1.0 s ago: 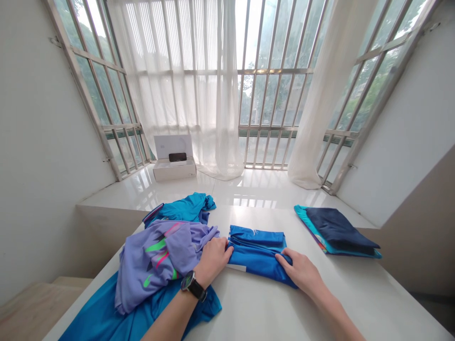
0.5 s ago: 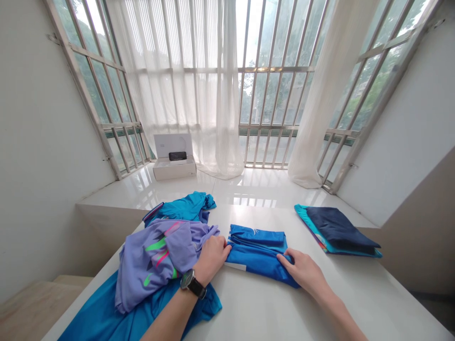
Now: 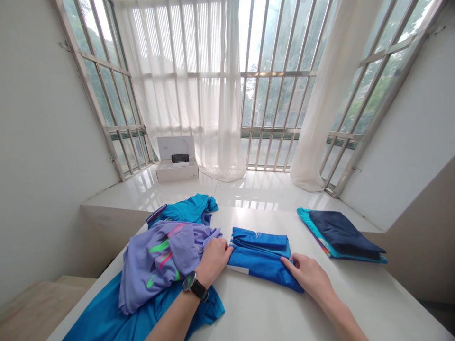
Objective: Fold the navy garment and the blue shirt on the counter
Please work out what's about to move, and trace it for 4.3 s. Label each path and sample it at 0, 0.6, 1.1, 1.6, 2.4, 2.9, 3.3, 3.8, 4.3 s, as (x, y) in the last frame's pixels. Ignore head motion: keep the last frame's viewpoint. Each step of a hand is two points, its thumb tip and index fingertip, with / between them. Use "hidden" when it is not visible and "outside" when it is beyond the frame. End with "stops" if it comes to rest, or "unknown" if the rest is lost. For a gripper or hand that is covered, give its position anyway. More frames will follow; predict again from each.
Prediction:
left hand: (230, 246)/(227, 252) (229, 246)/(227, 252) (229, 247)/(226, 252) (230, 248)/(227, 253) (241, 254)/(243, 253) (246, 259)/(244, 259) (244, 253)/(242, 260) (244, 254)/(239, 260) (238, 253)/(235, 256)
right hand: (283, 256)/(293, 270) (284, 256)/(294, 271) (286, 257)/(299, 272) (288, 260)/(298, 268) (280, 262)/(290, 269) (279, 269)/(285, 271) (279, 262)/(283, 271) (280, 265)/(290, 276) (282, 262)/(291, 277)

